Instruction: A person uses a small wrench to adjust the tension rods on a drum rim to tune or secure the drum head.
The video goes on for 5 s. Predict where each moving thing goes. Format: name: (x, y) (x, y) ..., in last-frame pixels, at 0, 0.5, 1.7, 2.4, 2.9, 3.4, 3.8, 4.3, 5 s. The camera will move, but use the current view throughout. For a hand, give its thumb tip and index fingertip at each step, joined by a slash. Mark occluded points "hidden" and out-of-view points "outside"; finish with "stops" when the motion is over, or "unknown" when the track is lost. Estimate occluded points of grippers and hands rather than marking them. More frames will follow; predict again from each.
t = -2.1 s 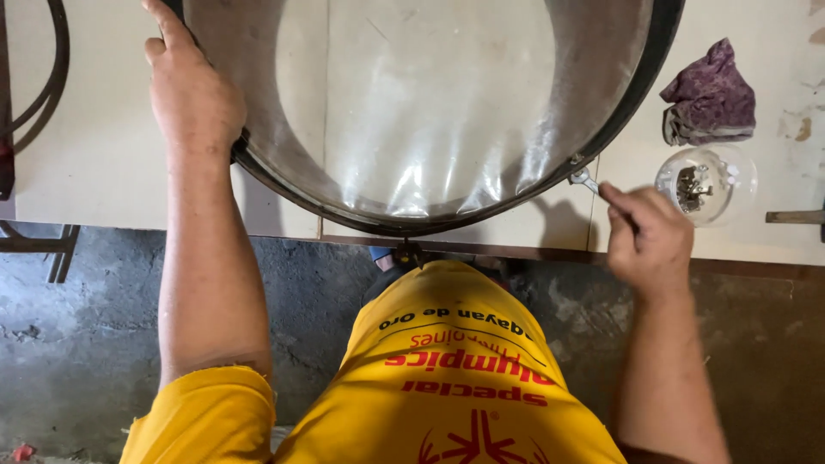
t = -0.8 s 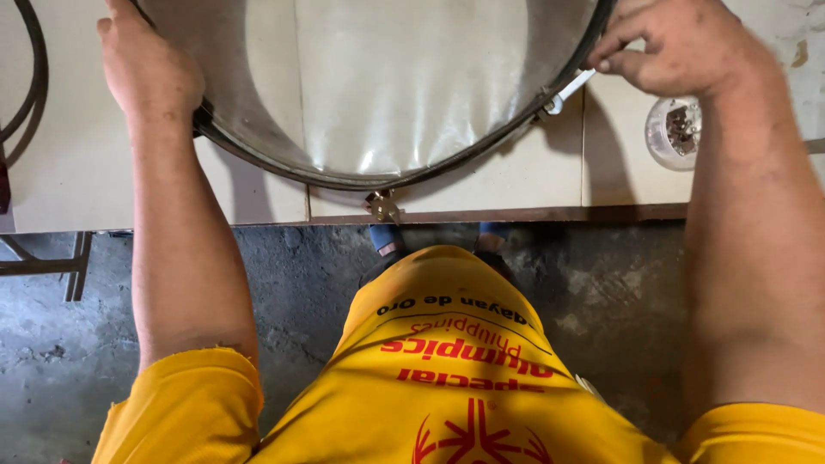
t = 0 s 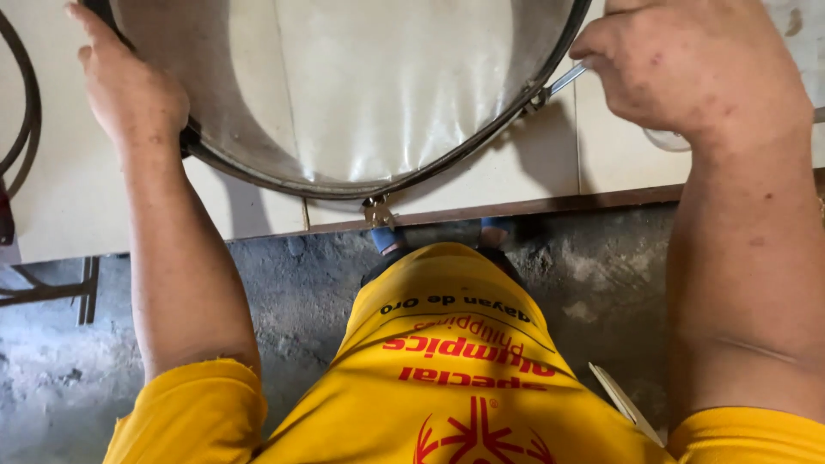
small silver wrench: (567, 77) (599, 113) (538, 136) (566, 84) (590, 101) (560, 134) (546, 130) (549, 120) (608, 57)
drum with clear head and black rim: (348, 62) (359, 52) (366, 57) (375, 61) (354, 59) stops
left hand: (136, 72)/(62, 3) (146, 75)/(106, 19) (129, 77)/(114, 20) (135, 82)/(140, 44) (139, 84)/(68, 11) (138, 80)/(67, 7) (137, 82)/(72, 7) (140, 82)/(75, 11) (134, 88)/(64, 9)
right hand: (618, 54)/(604, 63) (618, 140)/(617, 111) (543, 166)/(551, 131) (618, 64)/(579, 68) (623, 119)/(606, 95) (575, 162)/(571, 132) (560, 163)/(559, 132) (559, 156)/(558, 120) (657, 42)/(618, 41)

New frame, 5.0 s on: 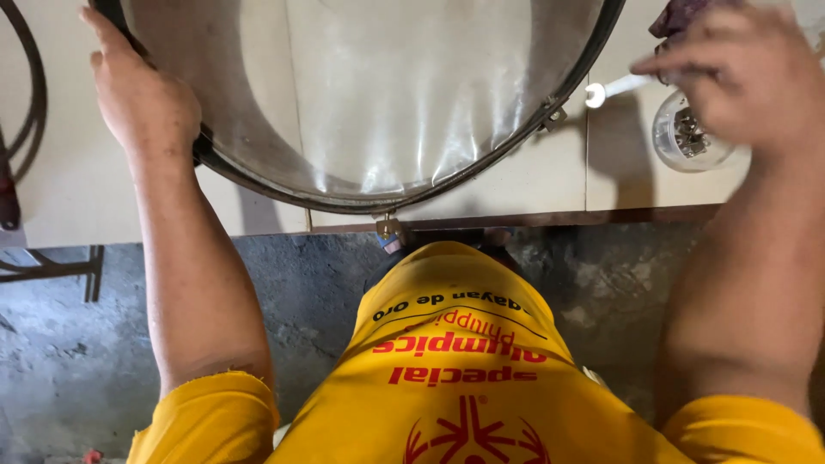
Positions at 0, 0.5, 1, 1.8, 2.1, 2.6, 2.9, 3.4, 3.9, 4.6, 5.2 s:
small silver wrench: (624, 85) (573, 142) (567, 142) (559, 141) (585, 111) (622, 116) (573, 145) (562, 147) (563, 137) (581, 123) (563, 141)
drum with clear head and black rim: (361, 70) (341, 57) (343, 60) (342, 62) (351, 67) (339, 50) (320, 26) (317, 30) (324, 38) (340, 45) (339, 51)
left hand: (144, 92)/(77, 12) (138, 80)/(73, 8) (143, 80)/(75, 11) (144, 79)/(77, 12) (148, 87)/(77, 16) (157, 72)/(80, 8) (135, 66)/(71, 4) (141, 67)/(72, 8) (149, 85)/(78, 16) (155, 87)/(81, 17) (138, 85)/(65, 7)
right hand: (676, 74)/(636, 69) (602, 175)/(589, 145) (587, 179)/(580, 147) (570, 183)/(566, 146) (643, 121)/(598, 100) (667, 137)/(642, 110) (598, 179)/(585, 152) (576, 190)/(572, 157) (572, 184)/(570, 141) (615, 152)/(591, 126) (616, 140)/(575, 130)

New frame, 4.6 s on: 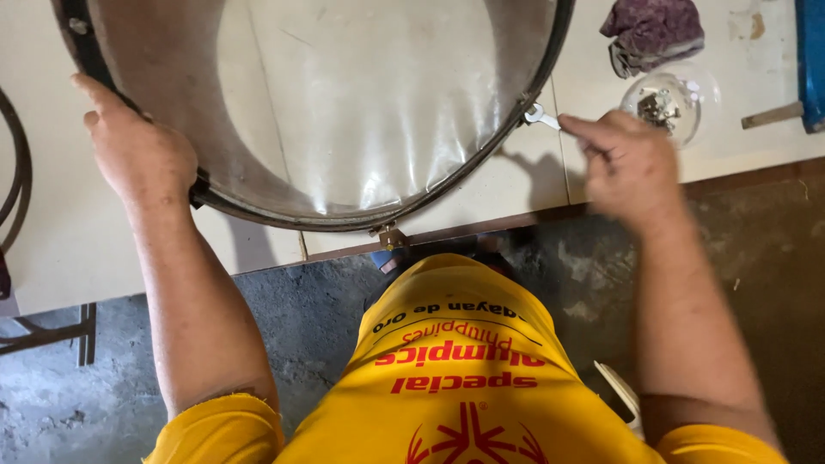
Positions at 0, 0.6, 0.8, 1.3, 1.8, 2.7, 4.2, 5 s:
small silver wrench: (552, 121) (538, 139) (538, 145) (583, 116) (526, 166) (531, 126) (522, 160) (534, 155)
drum with clear head and black rim: (316, 77) (316, 83) (320, 90) (321, 95) (315, 94) (331, 105) stops
left hand: (143, 138)/(66, 80) (127, 137)/(51, 73) (121, 128)/(47, 74) (120, 127)/(49, 74) (112, 118)/(45, 71) (116, 129)/(56, 73) (108, 128)/(44, 72) (105, 136)/(42, 74)
right hand: (587, 143)/(561, 122) (586, 132)/(547, 127) (575, 147)/(553, 132) (620, 112)/(594, 102) (552, 192)/(539, 171) (579, 109)/(537, 111) (556, 192)/(533, 164) (582, 178)/(549, 157)

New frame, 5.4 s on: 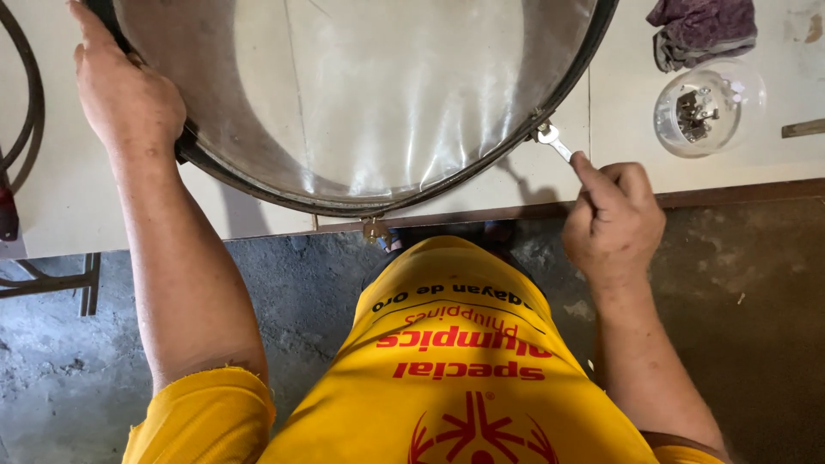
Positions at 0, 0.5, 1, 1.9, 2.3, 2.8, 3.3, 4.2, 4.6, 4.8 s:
small silver wrench: (561, 148) (585, 145) (558, 127) (558, 156) (548, 159) (570, 132) (619, 120) (546, 146) stops
left hand: (125, 78)/(64, 3) (127, 83)/(68, 0) (125, 86)/(107, 18) (125, 74)/(65, 3) (128, 76)/outside (131, 83)/(126, 38) (126, 82)/(107, 24) (121, 88)/outside (117, 87)/(100, 11) (119, 86)/(116, 23)
right hand: (599, 185)/(577, 155) (546, 147)/(562, 136) (551, 132)/(551, 133) (578, 184)/(573, 160) (552, 189)/(556, 159) (601, 149)/(572, 126) (669, 129)/(631, 105) (565, 204)/(555, 152) (574, 194)/(558, 154) (574, 194)/(560, 155)

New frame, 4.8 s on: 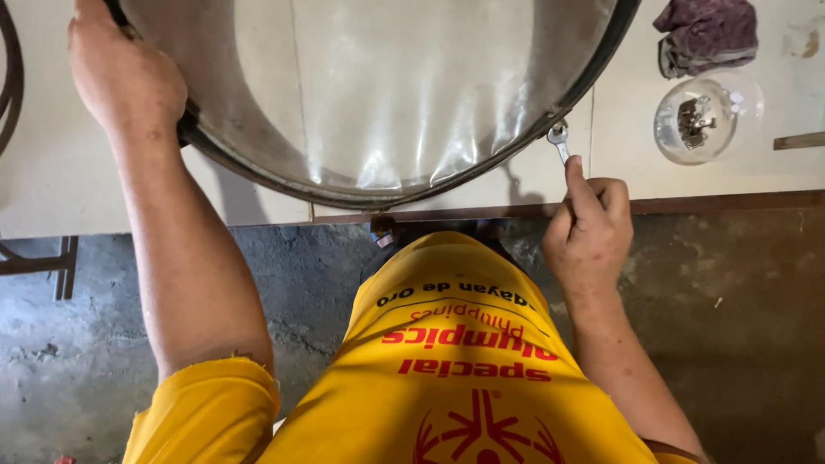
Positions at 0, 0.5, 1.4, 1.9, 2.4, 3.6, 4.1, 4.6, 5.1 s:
small silver wrench: (562, 150) (564, 147) (561, 151) (558, 152) (557, 153) (589, 128) (585, 103) (636, 133) (571, 158)
drum with clear head and black rim: (371, 64) (369, 63) (371, 62) (369, 65) (369, 67) (369, 62) (358, 66) (349, 57) (342, 50)
right hand: (581, 198)/(572, 158) (582, 198)/(571, 157) (577, 200)/(569, 162) (568, 220)/(570, 162) (557, 198)/(564, 158) (620, 138)/(610, 121) (621, 86)/(604, 80) (661, 154)/(662, 131) (591, 205)/(589, 178)

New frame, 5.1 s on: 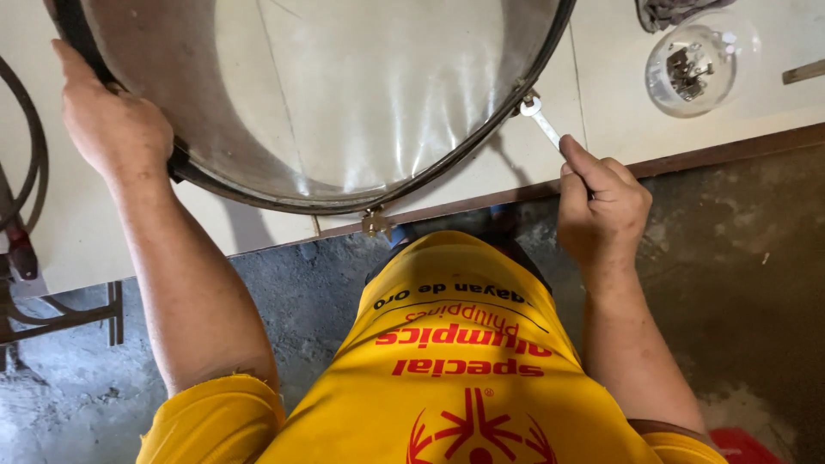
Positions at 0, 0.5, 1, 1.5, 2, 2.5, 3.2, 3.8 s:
small silver wrench: (548, 128) (528, 139) (562, 86) (628, 58) (558, 125) (543, 129) (532, 128) (564, 84)
drum with clear head and black rim: (316, 67) (318, 72) (338, 75) (318, 69) (309, 64) (312, 70) (311, 70) (344, 76)
left hand: (110, 108)/(47, 45) (113, 108)/(48, 44) (110, 117)/(60, 30) (104, 103)/(47, 44) (111, 107)/(45, 43) (118, 106)/(46, 42) (129, 100)/(47, 42) (114, 110)/(90, 53)
right hand: (577, 171)/(568, 144) (530, 185)/(537, 142) (620, 65)/(587, 69) (680, 53)/(666, 40) (581, 153)/(588, 132) (562, 169)/(568, 147) (541, 185)/(552, 147) (615, 70)/(588, 66)

